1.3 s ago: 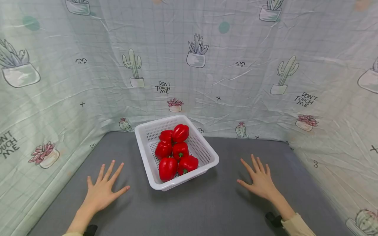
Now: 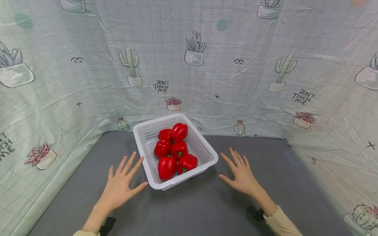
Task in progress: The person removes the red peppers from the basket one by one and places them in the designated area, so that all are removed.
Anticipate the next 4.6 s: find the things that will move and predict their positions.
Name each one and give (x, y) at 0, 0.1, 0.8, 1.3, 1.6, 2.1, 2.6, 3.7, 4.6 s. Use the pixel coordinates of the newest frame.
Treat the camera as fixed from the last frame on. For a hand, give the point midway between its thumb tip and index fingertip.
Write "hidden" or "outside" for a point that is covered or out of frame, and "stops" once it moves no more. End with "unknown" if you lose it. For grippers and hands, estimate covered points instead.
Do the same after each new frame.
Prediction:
left hand: (144, 171) (146, 170) (157, 167) (157, 167) (153, 165) (150, 158) (147, 149) (147, 149) unknown
right hand: (219, 166) (218, 165) (199, 163) (189, 162) (181, 161) (170, 161) (164, 163) (163, 168) (162, 167)

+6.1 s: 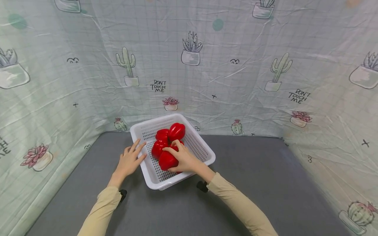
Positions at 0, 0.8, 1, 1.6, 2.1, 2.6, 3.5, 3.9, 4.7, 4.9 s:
red bell pepper: (168, 159) (181, 158) (189, 156) (206, 152) (220, 155) (231, 155) (241, 150) (240, 148) (235, 143) (235, 143)
right hand: (165, 161) (177, 160) (184, 158) (201, 155) (216, 156) (227, 157) (237, 151) (235, 147) (231, 142) (230, 140)

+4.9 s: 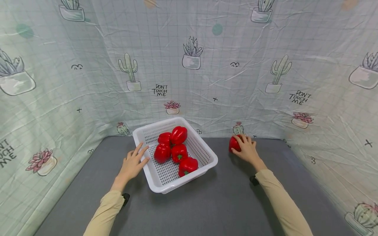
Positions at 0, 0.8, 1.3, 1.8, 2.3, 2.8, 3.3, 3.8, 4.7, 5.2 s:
right hand: (232, 142) (230, 145) (230, 145) (229, 145) (231, 145) (229, 148) (227, 151) (217, 155) (199, 160) (190, 161)

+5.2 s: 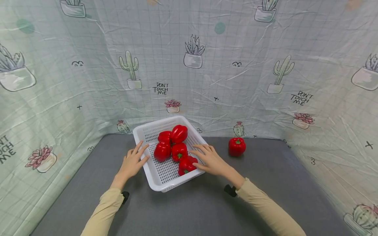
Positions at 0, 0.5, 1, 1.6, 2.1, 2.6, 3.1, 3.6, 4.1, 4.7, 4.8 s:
red bell pepper: (188, 165) (188, 165) (188, 165) (187, 165) (186, 164) (186, 164) (186, 162) (186, 159) (189, 156) (191, 155) (193, 154)
right hand: (190, 160) (185, 161) (184, 163) (181, 163) (182, 166) (182, 165) (182, 164) (183, 161) (185, 156) (188, 155) (189, 155)

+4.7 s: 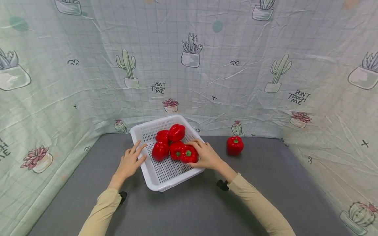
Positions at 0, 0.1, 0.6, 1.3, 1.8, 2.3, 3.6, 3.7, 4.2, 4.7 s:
red bell pepper: (189, 154) (191, 153) (195, 152) (204, 150) (213, 149) (224, 152) (248, 155) (249, 155) (251, 154) (253, 150)
right hand: (186, 155) (187, 154) (190, 154) (199, 152) (208, 149) (220, 151) (246, 155) (247, 154) (249, 151) (252, 147)

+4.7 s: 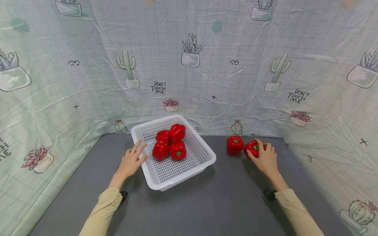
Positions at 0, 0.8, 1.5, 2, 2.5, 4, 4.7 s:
right hand: (252, 146) (250, 140) (250, 138) (250, 137) (249, 139) (247, 144) (249, 145)

